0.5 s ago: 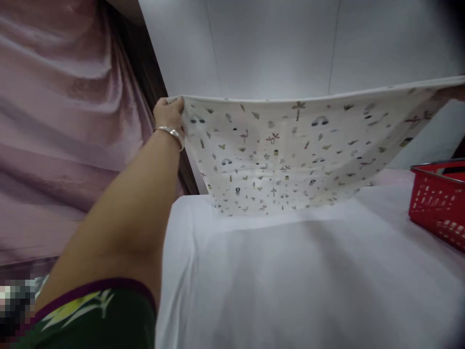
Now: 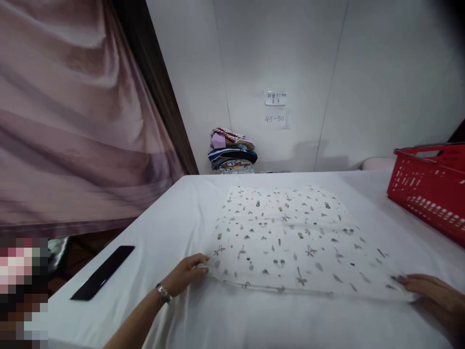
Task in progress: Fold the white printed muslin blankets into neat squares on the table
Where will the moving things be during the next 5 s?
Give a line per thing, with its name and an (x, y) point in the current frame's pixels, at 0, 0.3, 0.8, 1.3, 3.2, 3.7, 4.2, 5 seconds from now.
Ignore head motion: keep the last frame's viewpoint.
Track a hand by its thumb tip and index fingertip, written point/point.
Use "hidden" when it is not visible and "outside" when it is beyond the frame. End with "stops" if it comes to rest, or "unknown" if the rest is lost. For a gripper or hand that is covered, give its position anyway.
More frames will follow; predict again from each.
left hand: (208, 265)/(205, 267) (206, 277)/(205, 278) (241, 293)/(241, 286) (261, 291)/(264, 284) (200, 261)/(199, 261) (228, 199)/(223, 200) unknown

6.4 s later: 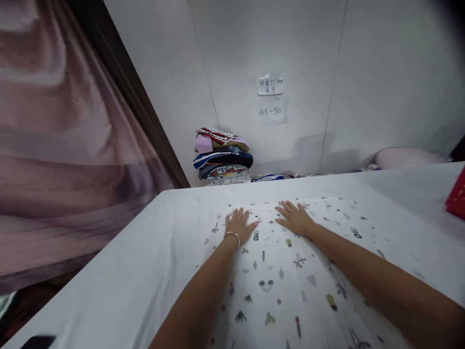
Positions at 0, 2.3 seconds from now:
left hand: (256, 221)/(247, 211) outside

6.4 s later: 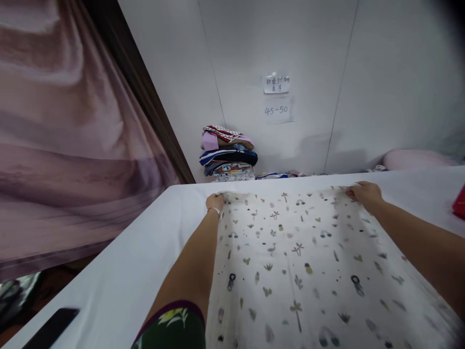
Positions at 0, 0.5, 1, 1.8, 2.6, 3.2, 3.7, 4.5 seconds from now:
white printed muslin blanket: (302, 277) (293, 258) (294, 258) (294, 258) (294, 258) (294, 258) (314, 263) (321, 245)

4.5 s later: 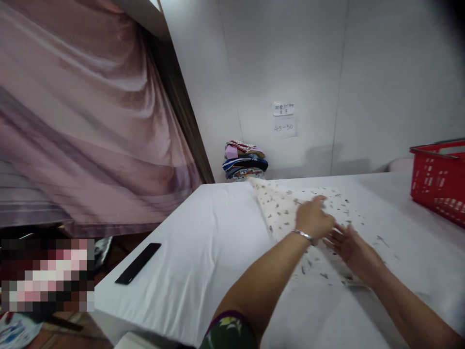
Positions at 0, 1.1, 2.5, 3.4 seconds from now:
white printed muslin blanket: (312, 223) (332, 227) (327, 227) (327, 225)
left hand: (327, 217)/(325, 199) (310, 269)/(318, 263) (304, 268)/(308, 266) (304, 268)/(307, 265)
right hand: (348, 225)/(329, 222) (402, 231)/(398, 212) (408, 272)/(419, 283) (397, 266)/(417, 278)

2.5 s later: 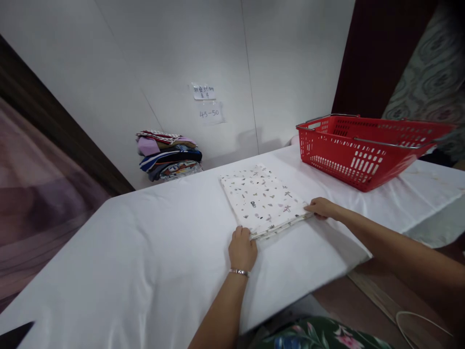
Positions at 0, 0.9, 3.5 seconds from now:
white printed muslin blanket: (262, 199) (261, 198) (244, 218)
left hand: (248, 241)/(251, 237) (248, 240)/(250, 237) (265, 260)/(257, 259)
right hand: (305, 209)/(310, 213) (300, 208)/(309, 210) (270, 175)/(272, 170)

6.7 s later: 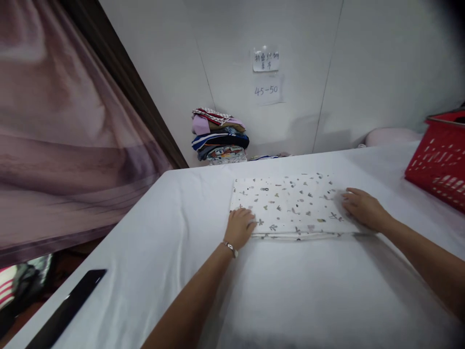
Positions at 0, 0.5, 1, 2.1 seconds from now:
left hand: (255, 222)/(257, 219) (276, 234)/(278, 226) (277, 227)/(279, 227) (280, 231)/(282, 227)
right hand: (343, 201)/(338, 196) (310, 231)/(302, 227) (311, 228)/(304, 225) (310, 235)/(304, 230)

